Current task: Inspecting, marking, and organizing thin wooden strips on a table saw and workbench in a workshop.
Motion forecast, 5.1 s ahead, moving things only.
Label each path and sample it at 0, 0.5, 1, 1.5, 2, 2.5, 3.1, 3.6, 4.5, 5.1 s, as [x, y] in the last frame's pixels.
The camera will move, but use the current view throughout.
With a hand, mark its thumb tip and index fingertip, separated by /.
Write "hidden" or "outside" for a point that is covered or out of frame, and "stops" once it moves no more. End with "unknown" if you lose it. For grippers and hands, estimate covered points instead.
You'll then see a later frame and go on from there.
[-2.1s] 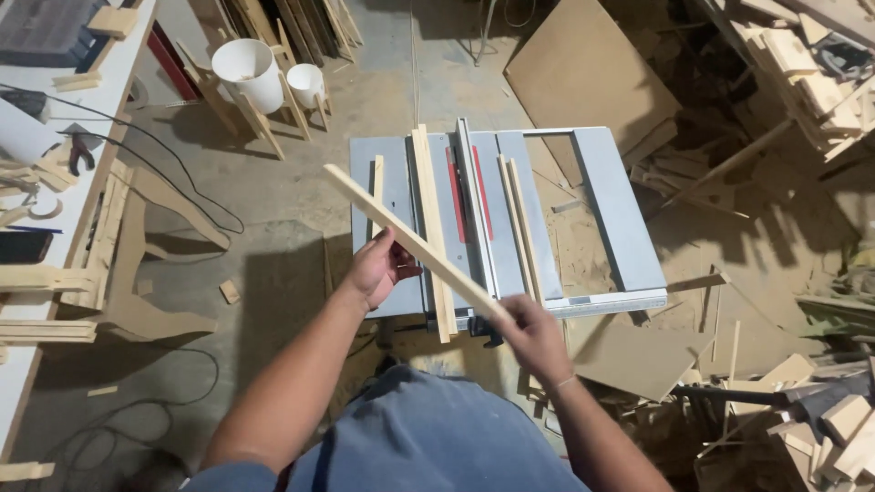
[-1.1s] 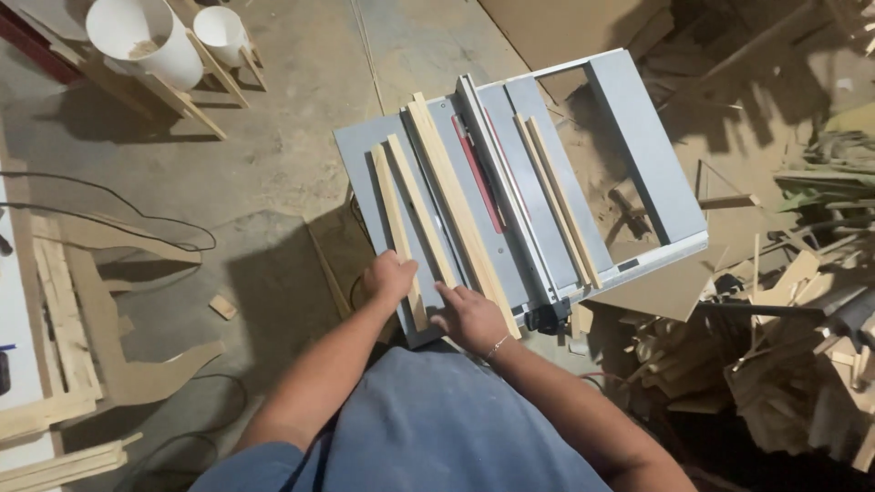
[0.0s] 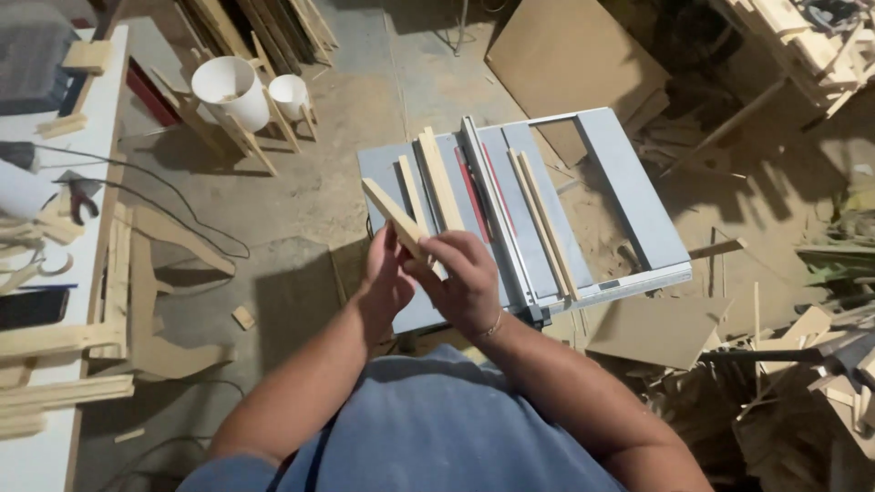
short wooden strip: [395, 219] [417, 248] [420, 265] [426, 266] [429, 260] [427, 254] stops
left hand: [394, 214]/[411, 222] [409, 231]/[424, 236] [415, 243]/[430, 242] [416, 245]/[437, 247] [420, 242]/[439, 246] [419, 238]/[438, 240] [414, 232]/[426, 243] [417, 236]/[417, 237] [421, 234]/[417, 230] [420, 233]/[414, 229]
right hand: [409, 262]/[424, 246] [421, 282]/[451, 270] [420, 286]/[455, 273] [424, 285]/[458, 273] [427, 283]/[462, 270] [429, 280]/[461, 266] [437, 277]/[438, 274] [424, 296]/[442, 284] [439, 275]/[445, 257] [439, 273]/[445, 254]

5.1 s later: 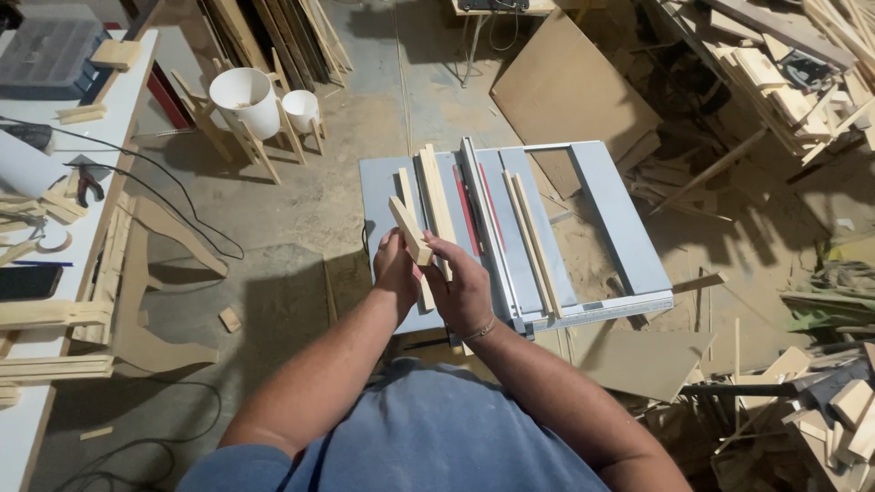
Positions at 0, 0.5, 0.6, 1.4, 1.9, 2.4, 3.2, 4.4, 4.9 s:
short wooden strip: [413, 224] [413, 224] [413, 224] [413, 224] [413, 224] [413, 224] [407, 207] [412, 224] [412, 224]
short wooden strip: [410, 230] [412, 236] [411, 236] [406, 240] [405, 237] [397, 241] [395, 205] [402, 221] [402, 221]
long wooden strip: [444, 221] [444, 221] [444, 221] [444, 221] [444, 221] [444, 221] [437, 184] [525, 238] [535, 268]
left hand: [407, 225]/[403, 224] [407, 226]/[410, 234] [407, 224]/[405, 231] [401, 227]/[396, 233] [399, 239]/[391, 238] [398, 266]/[391, 257] [422, 252]/[422, 224] [508, 316]/[507, 292] [524, 318]/[518, 303]
right hand: [421, 261]/[428, 241] [421, 268]/[425, 250] [420, 272]/[427, 253] [419, 276]/[436, 267] [421, 289]/[430, 281] [416, 331]/[423, 315] [440, 306]/[455, 282] [516, 314]/[510, 292] [532, 317]/[527, 302]

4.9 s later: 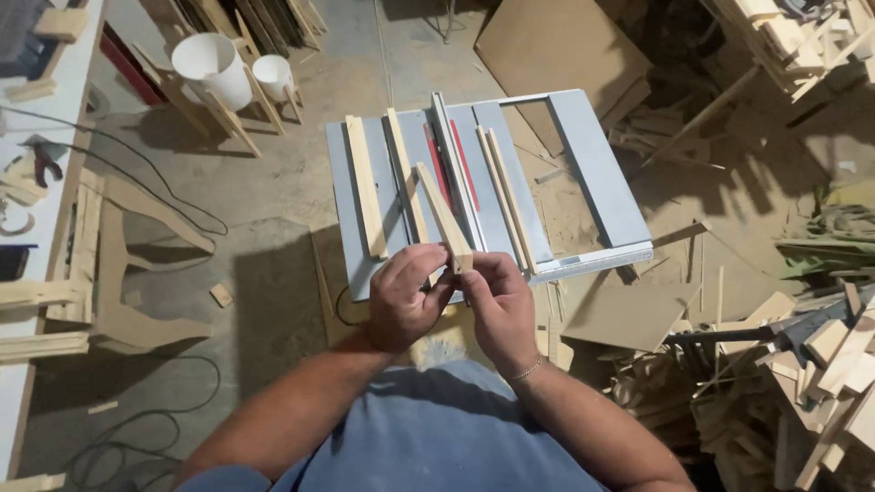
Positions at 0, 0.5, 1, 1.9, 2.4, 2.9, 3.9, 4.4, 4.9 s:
long wooden strip: [443, 216] [446, 212] [452, 207] [446, 215] [445, 216] [440, 223] [359, 216] [350, 202] [352, 198]
left hand: [459, 273]/[451, 257] [462, 262]/[452, 249] [465, 261]/[460, 247] [462, 261]/[454, 236] [460, 272]/[457, 246] [465, 287]/[455, 267] [372, 247]/[358, 239] [358, 243]/[350, 233] [360, 237]/[348, 223]
right hand: [466, 271]/[463, 256] [473, 260]/[471, 249] [479, 256]/[475, 248] [471, 258]/[468, 254] [474, 271]/[469, 263] [478, 265]/[463, 255] [398, 304]/[389, 277] [434, 296]/[439, 285] [435, 315]/[445, 294]

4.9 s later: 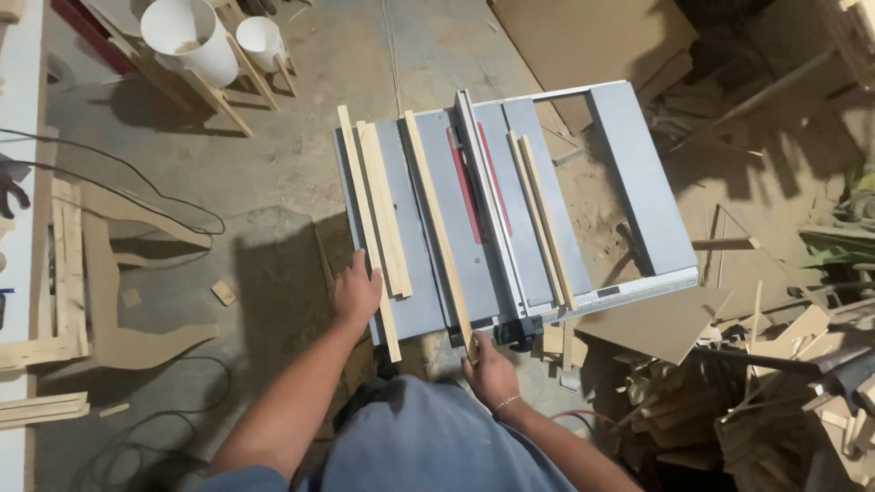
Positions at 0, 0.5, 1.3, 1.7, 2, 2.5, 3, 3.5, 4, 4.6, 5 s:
long wooden strip: [369, 232] [375, 253] stops
long wooden strip: [440, 232] [475, 247] [500, 333] [495, 340] [491, 339] [490, 333] [494, 328] [490, 326] [489, 329] [484, 329] [472, 330]
left hand: [378, 272]/[363, 253] [532, 370]/[515, 334] [544, 480]/[538, 453] outside/[528, 471] outside/[525, 471] [531, 487]/[524, 462] [538, 488]/[527, 455] [529, 476]/[523, 449] [530, 483]/[523, 457] [525, 478]/[523, 452] [518, 448]/[495, 437]
right hand: [464, 362]/[474, 336] [515, 357]/[530, 345] [564, 470]/[549, 445] [553, 485]/[544, 460] [550, 490]/[540, 469] [551, 487]/[541, 465] [553, 471]/[543, 446] [549, 474]/[541, 448] [546, 484]/[539, 457] [540, 479]/[535, 447] outside/[540, 460]

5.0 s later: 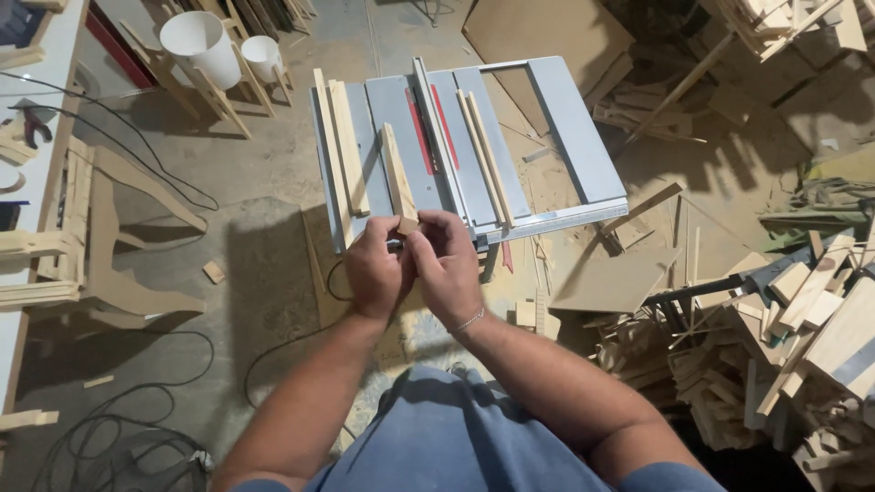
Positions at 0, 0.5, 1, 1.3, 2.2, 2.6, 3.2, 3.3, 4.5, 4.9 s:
long wooden strip: [398, 178] [391, 173] [390, 168] [393, 167] [407, 165] [412, 165] [406, 175] [404, 177] [435, 222] [422, 198]
left hand: [419, 228]/[400, 221] [414, 216]/[390, 217] [414, 209]/[389, 212] [420, 206]/[397, 208] [426, 212]/[410, 193] [431, 211]/[417, 195] [419, 235]/[406, 218] [412, 242]/[402, 226] [394, 279]/[392, 275] [365, 200]/[325, 176]
right hand: [417, 233]/[424, 208] [408, 231]/[420, 197] [407, 226]/[419, 192] [414, 225]/[424, 193] [425, 220]/[434, 195] [424, 222]/[437, 196] [417, 242]/[419, 214] [417, 252]/[418, 229] [456, 320]/[466, 321] [445, 285]/[454, 286]

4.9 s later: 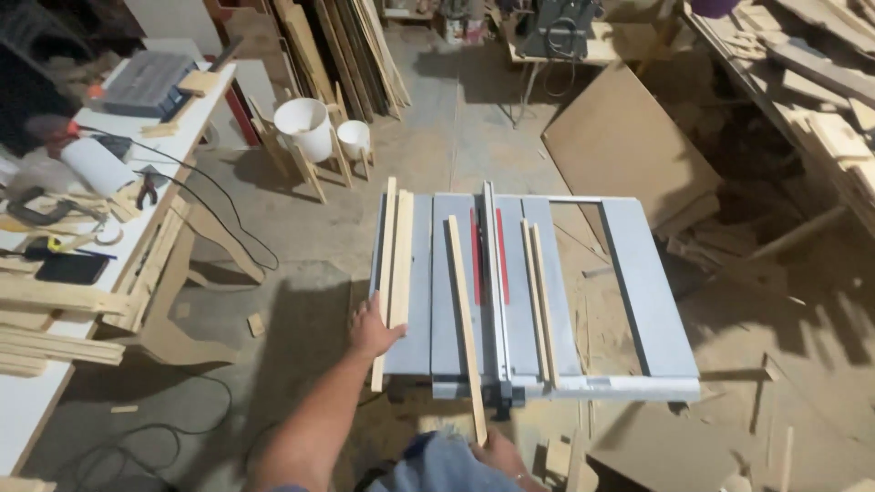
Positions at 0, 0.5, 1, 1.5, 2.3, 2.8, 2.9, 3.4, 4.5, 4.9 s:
short wooden strip: [406, 258] [412, 244] [416, 247] [416, 247] [416, 247] [416, 247] [414, 251] [427, 289] [461, 313] [451, 310]
long wooden strip: [384, 283] [397, 268] stops
long wooden strip: [466, 328] [466, 291] [397, 299] [403, 294] [395, 266] [389, 272] stops
left hand: [406, 326]/[374, 292] [427, 304]/[406, 272] [392, 288]/[382, 283] [404, 277]/[395, 267] [426, 307]/[429, 279] [418, 305]/[424, 278] [418, 305]/[424, 278] [417, 306]/[423, 277] [454, 354]/[467, 315] [444, 355]/[461, 319]
right hand: [469, 440]/[479, 438] [461, 408]/[470, 404] [402, 415]/[413, 405] [396, 415]/[409, 410] [381, 385]/[395, 365] [398, 343]/[420, 331] [400, 338]/[417, 329] [434, 376]/[449, 388] [404, 384]/[418, 396] [391, 485]/[400, 486]

